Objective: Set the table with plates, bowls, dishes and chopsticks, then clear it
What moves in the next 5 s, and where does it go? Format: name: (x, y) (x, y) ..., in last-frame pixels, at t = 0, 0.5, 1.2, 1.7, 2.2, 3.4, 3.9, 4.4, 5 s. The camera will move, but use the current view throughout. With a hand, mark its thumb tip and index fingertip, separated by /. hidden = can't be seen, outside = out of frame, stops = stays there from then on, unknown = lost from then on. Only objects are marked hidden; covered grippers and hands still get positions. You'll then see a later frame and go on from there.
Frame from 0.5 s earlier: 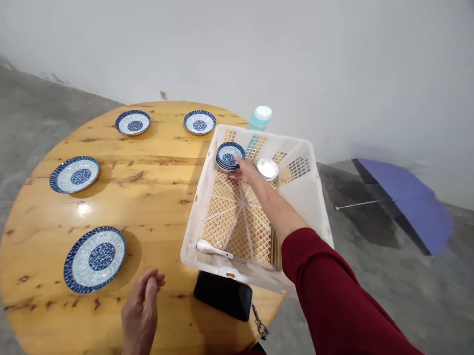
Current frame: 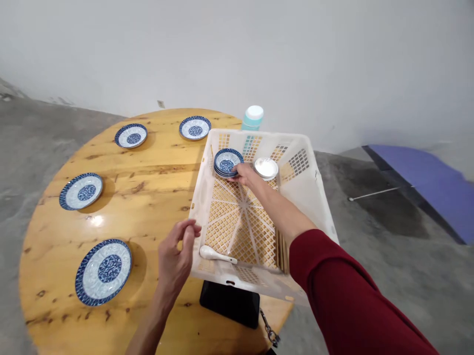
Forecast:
blue and white patterned bowl: (228, 162) (241, 215) outside outside outside (103, 242) (141, 199) (148, 197) (134, 197)
left hand: (191, 226)/(196, 224) (237, 212)/(238, 205) outside/(189, 303) outside outside (90, 248)/(109, 237) (134, 201)/(141, 198) unknown
right hand: (231, 172)/(232, 166) (250, 219)/(250, 207) outside/(215, 314) outside outside (100, 254)/(117, 244) (137, 210)/(146, 201) (146, 201)/(159, 200) (143, 209)/(147, 205)

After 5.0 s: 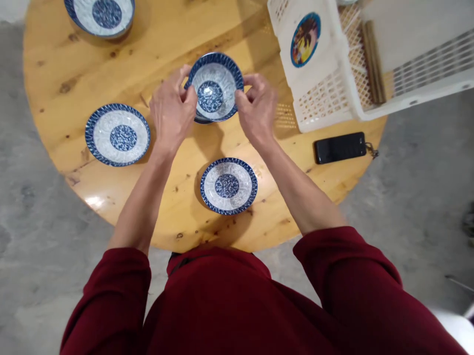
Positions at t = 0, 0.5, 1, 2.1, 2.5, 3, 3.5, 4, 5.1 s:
blue and white patterned bowl: (215, 88) (236, 181) (235, 184) (234, 181) (234, 181) (235, 186) (228, 191) stops
left hand: (188, 98)/(194, 81) (219, 184)/(224, 173) (217, 185)/(224, 176) (188, 210)/(194, 201) (194, 226)/(198, 217) (190, 231)/(194, 221) (183, 234)/(188, 226) (178, 263)/(182, 251) (57, 283)/(75, 260)
right hand: (237, 97)/(234, 94) (252, 189)/(249, 188) unknown

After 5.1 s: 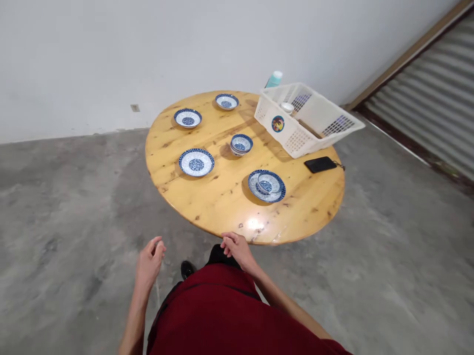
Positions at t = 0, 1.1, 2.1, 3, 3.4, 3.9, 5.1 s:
blue and white patterned bowl: (241, 144) (242, 142) (242, 141) (200, 164) stops
left hand: (163, 242)/(163, 239) (184, 164)/(183, 170) (188, 148)/(191, 152) (193, 155)/(197, 159) (193, 154)/(196, 160) (193, 155)/(196, 160) (174, 149)/(179, 156)
right hand: (224, 238)/(220, 235) (249, 147)/(250, 150) (247, 144)/(246, 148) (204, 166)/(210, 170) (203, 165)/(205, 171) (202, 166)/(203, 171) (220, 158)/(222, 166)

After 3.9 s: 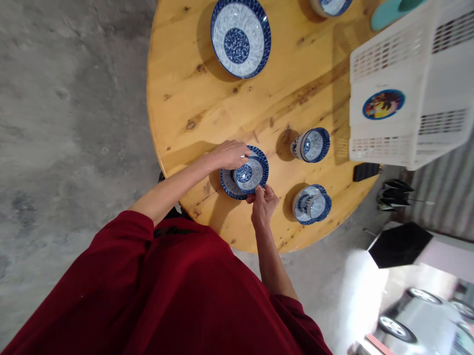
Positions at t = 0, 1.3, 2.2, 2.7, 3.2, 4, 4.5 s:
blue and white patterned bowl: (314, 145) (314, 145) (311, 141) (310, 139) (311, 147) (158, 135) (148, 103)
left hand: (244, 160)/(245, 165) (216, 150)/(213, 149) (219, 155)/(215, 154) (232, 148)/(231, 149) (271, 152)/(261, 146) (131, 125)/(135, 135) (123, 86)/(127, 98)
right hand: (258, 186)/(254, 189) (292, 185)/(281, 183) unknown

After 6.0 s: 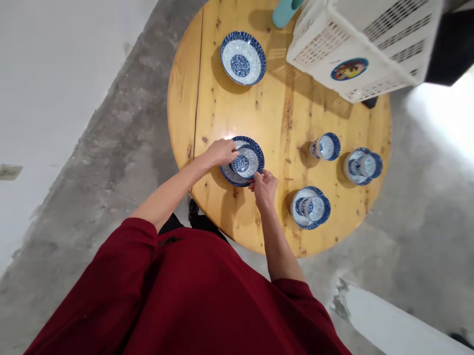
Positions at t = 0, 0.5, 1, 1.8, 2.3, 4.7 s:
blue and white patterned bowl: (327, 147) (327, 147) (327, 147) (327, 147) (327, 147) (312, 133)
left hand: (235, 153)/(232, 158) (233, 153)/(233, 158) (233, 151)/(229, 154) (171, 164)/(174, 164) (164, 164)/(168, 165) (178, 92)/(174, 102)
right hand: (256, 174)/(253, 173) (253, 174)/(253, 174) (254, 172)/(253, 171) (251, 188)/(248, 189) (246, 174)/(247, 175) (307, 145)/(306, 143)

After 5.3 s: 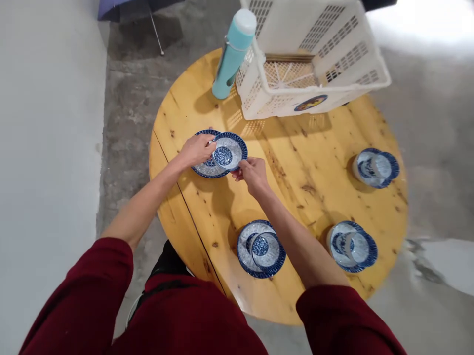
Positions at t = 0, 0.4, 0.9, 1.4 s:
blue and white patterned bowl: (228, 152) (210, 151) (209, 153) (206, 155)
left hand: (214, 144)/(215, 152) (204, 145)/(206, 149) (205, 148)/(208, 148) (205, 148)/(210, 146)
right hand: (239, 166)/(236, 167) (227, 164)/(224, 165) (226, 165)/(225, 169) (228, 165)/(228, 167)

